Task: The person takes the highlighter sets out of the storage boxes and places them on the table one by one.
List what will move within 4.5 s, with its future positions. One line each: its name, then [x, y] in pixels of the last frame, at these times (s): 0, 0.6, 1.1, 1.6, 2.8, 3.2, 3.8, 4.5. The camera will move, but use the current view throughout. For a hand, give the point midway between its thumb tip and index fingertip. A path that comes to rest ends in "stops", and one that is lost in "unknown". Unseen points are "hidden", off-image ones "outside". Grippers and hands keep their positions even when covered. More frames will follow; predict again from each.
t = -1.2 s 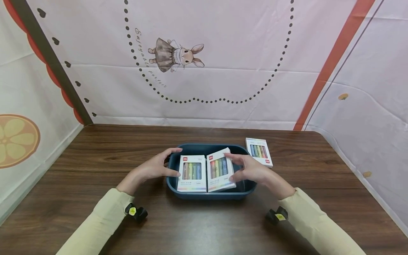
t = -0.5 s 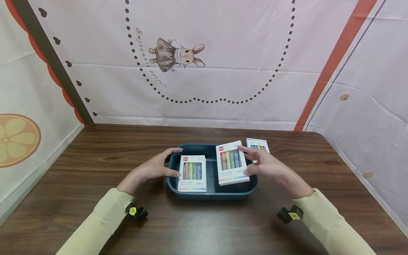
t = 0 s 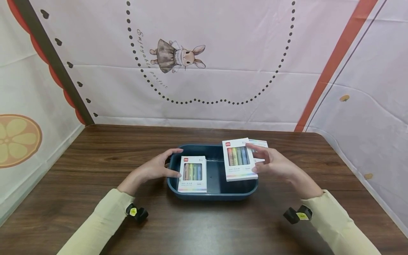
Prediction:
white box of pastel highlighters: [240, 159] [247, 156] [252, 150] [253, 143] [262, 136] [269, 136] [275, 143] [279, 152]
right hand: [246, 157] [255, 155] [260, 149] [262, 142] [271, 136] [278, 137] [284, 143] [289, 152]

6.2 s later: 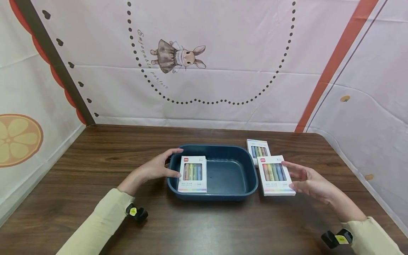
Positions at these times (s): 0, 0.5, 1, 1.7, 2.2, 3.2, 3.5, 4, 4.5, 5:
white box of pastel highlighters: [276, 175] [272, 179] [272, 183] [272, 184] [269, 186] stops
right hand: [282, 174] [279, 178] [278, 182] [278, 183] [278, 183] [275, 184] [274, 176] [271, 165] [267, 163] [260, 162]

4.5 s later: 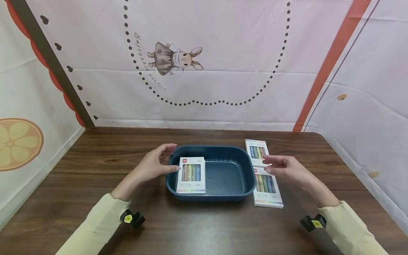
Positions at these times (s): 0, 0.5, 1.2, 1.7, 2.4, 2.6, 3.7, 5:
white box of pastel highlighters: [191, 175] [191, 175] [191, 175] [192, 176] [195, 176] [198, 177] [205, 178] [216, 177]
left hand: [175, 157] [182, 161] [188, 165] [186, 166] [190, 170] [191, 169] [199, 175] [208, 181]
right hand: [263, 164] [256, 163] [249, 164] stops

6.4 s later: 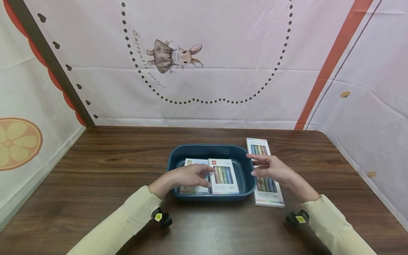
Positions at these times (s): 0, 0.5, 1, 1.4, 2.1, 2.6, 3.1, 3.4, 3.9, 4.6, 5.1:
white box of pastel highlighters: [223, 176] [224, 176] [224, 177] [228, 176] [230, 176] [231, 175] [232, 173] [231, 173] [230, 172] [227, 171] [224, 169]
left hand: [211, 179] [213, 179] [216, 180] [219, 181] [223, 178] [224, 174] [226, 174] [226, 175] [225, 175] [222, 174] [217, 170]

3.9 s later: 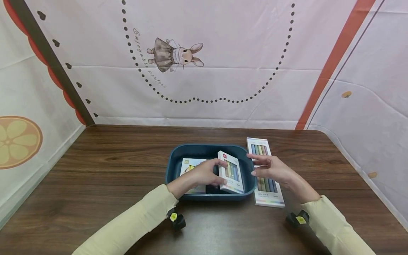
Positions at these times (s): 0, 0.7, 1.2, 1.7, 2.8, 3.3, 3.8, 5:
white box of pastel highlighters: [231, 172] [227, 171] [224, 169] [219, 166] [206, 160] [198, 158] [193, 157] [176, 153]
left hand: [226, 175] [223, 174] [218, 170] [211, 168] [195, 164] [186, 161] [180, 159] [163, 157]

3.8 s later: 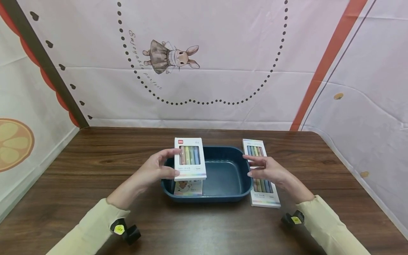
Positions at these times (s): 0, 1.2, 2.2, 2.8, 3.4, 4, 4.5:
white box of pastel highlighters: [189, 159] [172, 155] [156, 154] [144, 157] [136, 162] [137, 168] [141, 173]
left hand: [177, 161] [159, 159] [142, 158] [130, 161] [122, 165] [125, 169] [127, 175]

